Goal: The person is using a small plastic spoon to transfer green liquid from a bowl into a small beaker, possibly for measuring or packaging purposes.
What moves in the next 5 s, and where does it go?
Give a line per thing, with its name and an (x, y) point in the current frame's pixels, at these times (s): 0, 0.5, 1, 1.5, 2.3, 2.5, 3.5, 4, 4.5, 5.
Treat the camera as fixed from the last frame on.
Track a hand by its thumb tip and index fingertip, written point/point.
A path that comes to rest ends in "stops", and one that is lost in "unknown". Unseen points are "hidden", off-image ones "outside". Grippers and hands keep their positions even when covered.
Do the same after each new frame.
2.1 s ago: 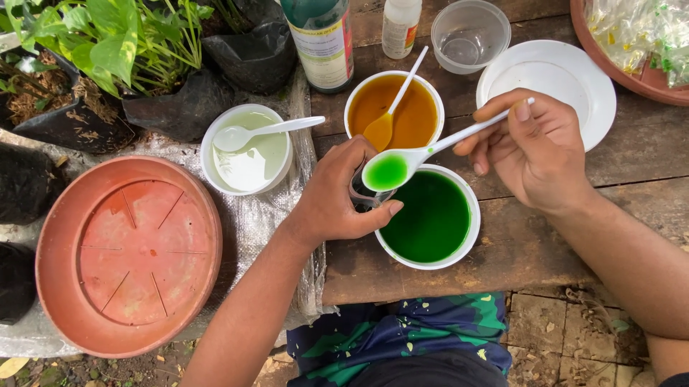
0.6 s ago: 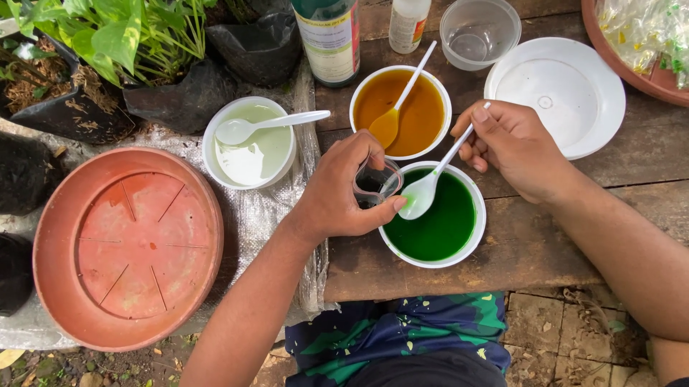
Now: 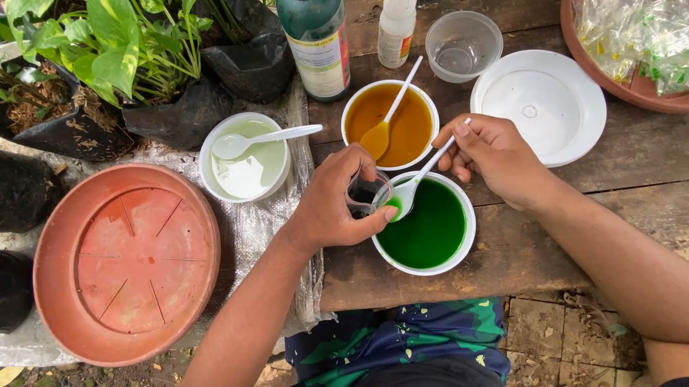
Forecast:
white plastic spoon with green residue: (420, 176) (433, 178) (442, 167) (422, 159) (458, 182) (444, 188) (433, 175) (438, 153) (424, 157) (440, 136)
right hand: (458, 123)/(435, 144) (467, 116)/(446, 142) (504, 101)/(482, 126) (495, 130)/(459, 132) (485, 105)/(470, 134) (461, 119)/(449, 149) (475, 111)/(452, 134) (507, 102)/(484, 117) (500, 132)/(461, 131) (518, 91)/(483, 106)

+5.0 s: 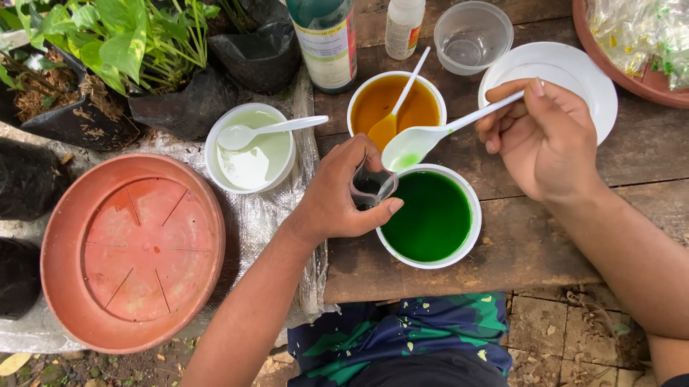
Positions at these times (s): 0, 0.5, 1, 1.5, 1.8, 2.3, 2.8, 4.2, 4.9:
white plastic spoon with green residue: (448, 129) (450, 175) (436, 170) (433, 169) (449, 163) (446, 144) (444, 139) (439, 174) (438, 175)
right hand: (528, 83)/(492, 98) (478, 107)/(463, 137) (471, 109)/(450, 131) (472, 110)/(449, 131) (492, 98)/(473, 120) (526, 93)/(492, 110) (523, 95)/(489, 110) (471, 114)/(452, 139) (467, 115)/(448, 140)

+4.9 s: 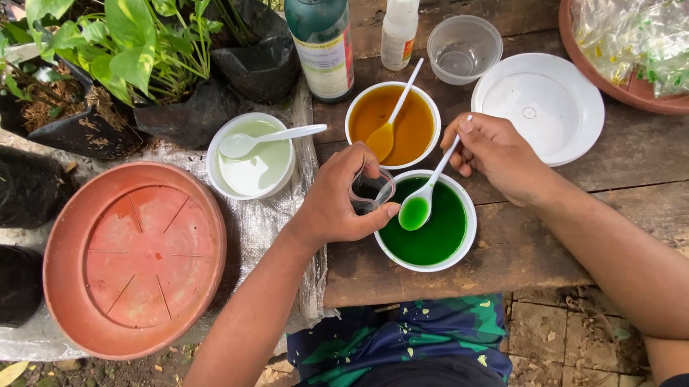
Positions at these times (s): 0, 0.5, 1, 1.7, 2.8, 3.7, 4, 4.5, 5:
white plastic spoon with green residue: (434, 180) (445, 175) (441, 150) (424, 154) (444, 180) (445, 177) (437, 174) (442, 185) (448, 194)
small clear plastic container: (371, 190) (371, 190) (367, 192) (371, 192) (345, 185) (360, 191) stops
left hand: (395, 204)/(374, 177) (395, 205)/(373, 178) (394, 205)/(369, 181) (395, 203)/(372, 180) (374, 189)/(345, 170) (387, 200)/(359, 179) (387, 199)/(361, 179) (389, 199)/(372, 184) (391, 198)/(377, 187)
right hand: (461, 121)/(443, 145) (478, 106)/(459, 134) (511, 100)/(484, 117) (497, 123)/(465, 127) (472, 111)/(453, 137) (474, 109)/(455, 137) (474, 109)/(451, 132) (468, 120)/(447, 139) (463, 128)/(447, 154)

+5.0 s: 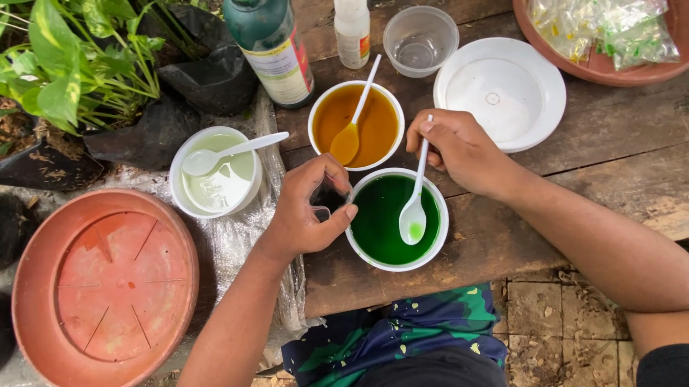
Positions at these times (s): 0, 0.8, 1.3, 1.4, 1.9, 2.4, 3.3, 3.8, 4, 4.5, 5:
white plastic spoon with green residue: (418, 190) (423, 197) (424, 197) (426, 192) (399, 156) (379, 164) (404, 181) (403, 193) (403, 198) (406, 204) (410, 207)
right hand: (424, 122)/(412, 150) (416, 131)/(410, 164) (420, 126)/(414, 160) (424, 119)/(419, 149) (461, 99)/(439, 119) (449, 135)/(416, 135) (429, 113)/(414, 141) (417, 131)/(407, 161) (415, 134)/(408, 165) (410, 141)/(407, 174) (411, 144)/(406, 179)

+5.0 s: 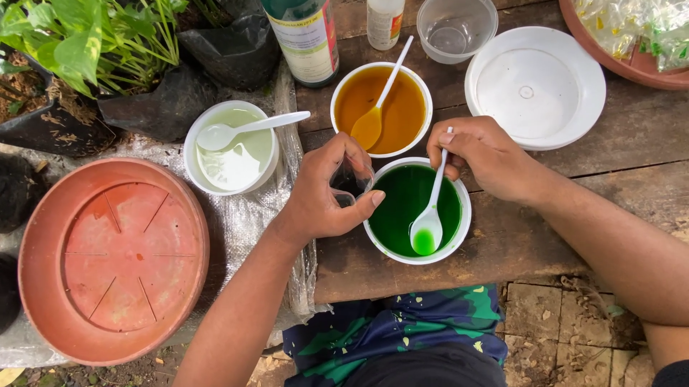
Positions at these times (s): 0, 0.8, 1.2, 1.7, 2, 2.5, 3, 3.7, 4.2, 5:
white plastic spoon with green residue: (434, 199) (438, 162) (410, 143) (409, 142) (447, 140) (443, 176) (430, 172) (423, 177) (429, 190) (438, 197)
right hand: (441, 133)/(432, 170) (496, 91)/(478, 115) (491, 108)/(449, 114) (490, 108)/(448, 113) (515, 63)/(484, 95) (456, 96)/(443, 134) (452, 101)/(435, 136) (450, 110)/(426, 142) (441, 121)/(427, 158) (443, 127)/(433, 167)

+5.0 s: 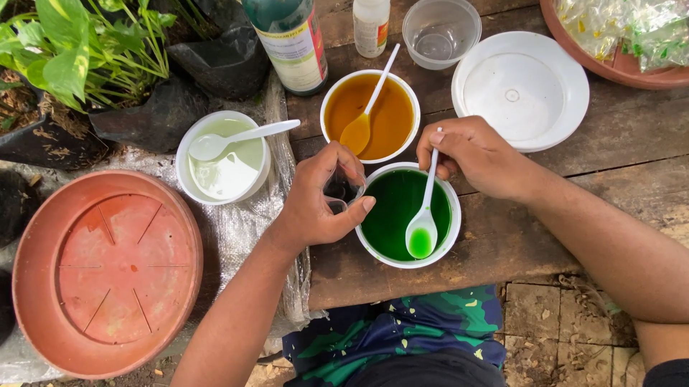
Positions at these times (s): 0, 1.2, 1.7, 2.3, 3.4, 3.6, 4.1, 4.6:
white plastic spoon with green residue: (427, 201) (391, 152) (394, 152) (442, 187) (416, 191) (425, 188) (416, 156) (392, 152)
left hand: (371, 198)/(352, 181) (371, 198)/(352, 181) (372, 196)/(349, 181) (360, 190)/(339, 176) (365, 196)/(333, 176) (367, 200)/(333, 176) (366, 199)/(334, 176) (369, 200)/(345, 175)
right hand: (430, 132)/(422, 171) (468, 118)/(424, 123) (470, 114)/(428, 124) (447, 98)/(437, 140) (433, 118)/(419, 157) (444, 112)/(427, 151) (485, 91)/(453, 117) (466, 121)/(422, 124)

